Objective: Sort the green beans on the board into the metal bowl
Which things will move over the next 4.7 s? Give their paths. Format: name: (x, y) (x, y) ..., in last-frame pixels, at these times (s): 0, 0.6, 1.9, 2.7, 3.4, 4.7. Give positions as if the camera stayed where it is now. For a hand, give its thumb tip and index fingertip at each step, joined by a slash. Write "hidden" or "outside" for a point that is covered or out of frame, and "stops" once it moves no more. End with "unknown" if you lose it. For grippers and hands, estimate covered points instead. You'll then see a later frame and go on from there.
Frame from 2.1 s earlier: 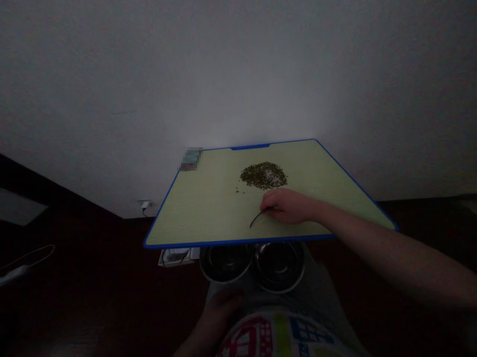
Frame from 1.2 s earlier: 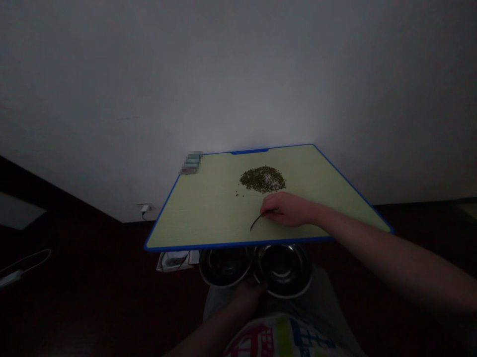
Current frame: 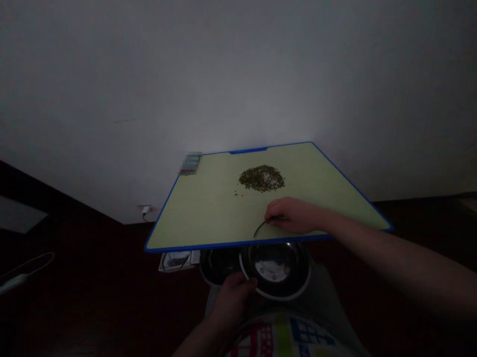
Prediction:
small knife: (265, 222) (274, 228) (287, 229) (286, 227) (260, 193) (235, 205)
metal bowl: (275, 269) (273, 266) (288, 263) stops
left hand: (260, 280)/(260, 285) (260, 276)/(260, 280) (274, 273)/(275, 280) (241, 294)/(246, 291) (209, 277)/(212, 279) (213, 277)/(214, 276)
right hand: (273, 223)/(267, 227) (282, 232)/(278, 236) (293, 230)/(290, 234) (294, 228)/(289, 231) (267, 199)/(262, 199) (243, 207)/(237, 210)

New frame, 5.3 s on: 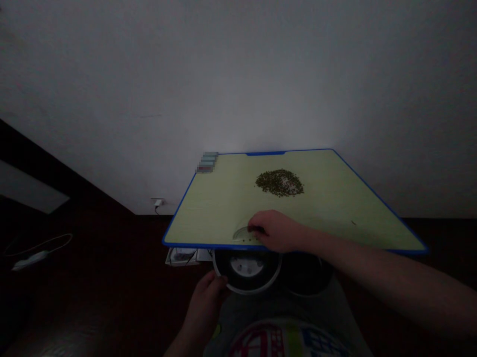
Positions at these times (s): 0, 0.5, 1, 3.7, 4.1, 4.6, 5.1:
small knife: (247, 230) (246, 237) (259, 228) (295, 192) (297, 193) (291, 192) (290, 192)
metal bowl: (306, 271) (306, 271) (306, 271) (314, 279) (312, 281) (290, 276) (288, 275)
metal bowl: (247, 267) (246, 266) (248, 267) (243, 257) stops
left hand: (228, 276)/(230, 273) (228, 276)/(230, 272) (228, 276)/(230, 272) (294, 284)/(298, 278) (288, 283)/(290, 282) (270, 280)/(273, 278) unknown
right hand: (257, 234)/(251, 236) (256, 241)/(248, 242) (269, 232)/(261, 230) (302, 200)/(296, 200) (303, 200)/(298, 202) (297, 198)/(294, 200) (295, 197)/(292, 200)

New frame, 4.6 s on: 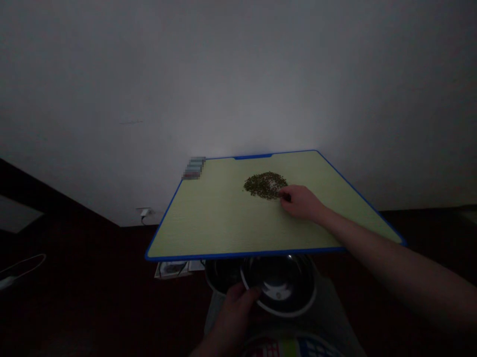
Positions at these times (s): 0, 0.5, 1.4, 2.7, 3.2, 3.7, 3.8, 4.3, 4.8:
small knife: (278, 194) (277, 195) (277, 195) (267, 193) (263, 191) (256, 198) (256, 200) (259, 219) (260, 239)
metal bowl: (278, 283) (275, 282) (270, 280) (268, 277) (267, 276) (261, 273) (260, 273) (261, 273) (264, 274)
right hand: (284, 201)/(281, 203) (282, 200)/(280, 203) (281, 201)/(277, 203) (272, 197)/(270, 200) (269, 196)/(265, 197) (264, 200)/(258, 201) (264, 202)/(258, 204) (267, 221)/(262, 223) (270, 242)/(263, 244)

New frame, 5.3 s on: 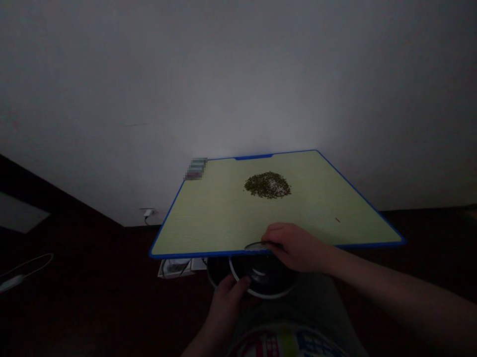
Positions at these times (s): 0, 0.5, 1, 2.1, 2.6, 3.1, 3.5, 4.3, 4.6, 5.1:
small knife: (260, 245) (261, 251) (271, 224) (289, 214) (289, 212) (286, 204) (271, 196) (265, 191) (262, 190) (259, 191)
metal bowl: (263, 271) (261, 269) (263, 270) (308, 267) (307, 265) stops
metal bowl: (222, 271) (222, 271) (222, 271) (222, 271) (222, 271) (222, 271) (233, 266) (222, 262) (221, 262) (219, 264)
left hand: (251, 276)/(254, 274) (250, 275)/(252, 274) (251, 275)/(253, 274) (288, 266)/(289, 262) (284, 274)/(286, 276) unknown
right hand: (270, 246)/(265, 252) (274, 254)/(265, 259) (279, 229)/(274, 230) (296, 222)/(290, 220) (295, 220)/(290, 218) (292, 210)/(287, 209) (275, 202)/(271, 202) (269, 195)/(267, 197) (267, 194)/(264, 196) (264, 195)/(260, 197)

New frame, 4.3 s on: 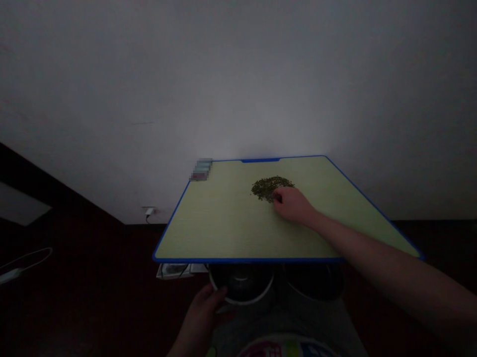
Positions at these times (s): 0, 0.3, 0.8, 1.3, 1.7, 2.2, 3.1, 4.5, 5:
small knife: (273, 196) (270, 195) (267, 196) (268, 195) (267, 192) (266, 193) (261, 196) (250, 243) (252, 249)
metal bowl: (241, 279) (238, 281) (234, 286) (233, 285) (231, 287) (232, 284) (235, 289) hidden hidden
right hand: (277, 200)/(275, 203) (275, 199)/(272, 201) (272, 200)/(268, 202) (273, 199)/(270, 201) (271, 196)/(268, 198) (271, 197)/(267, 198) (267, 199)/(262, 200) (262, 246)/(253, 247) (263, 254)/(254, 255)

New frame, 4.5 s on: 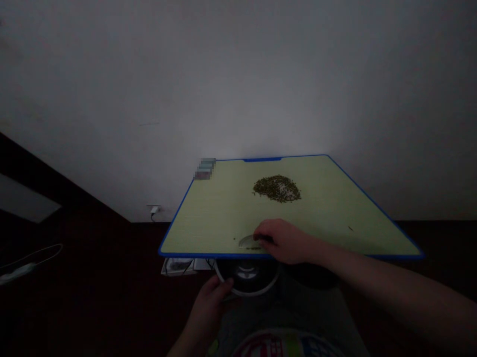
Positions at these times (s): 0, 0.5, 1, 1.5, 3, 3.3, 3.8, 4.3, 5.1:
small knife: (253, 239) (254, 245) (249, 230) (246, 241) (272, 201) (269, 193) stops
right hand: (264, 242)/(255, 243) (265, 249)/(257, 251) (259, 235)/(251, 234) (257, 245)/(248, 248) (277, 206)/(271, 203) (272, 196)/(270, 198) stops

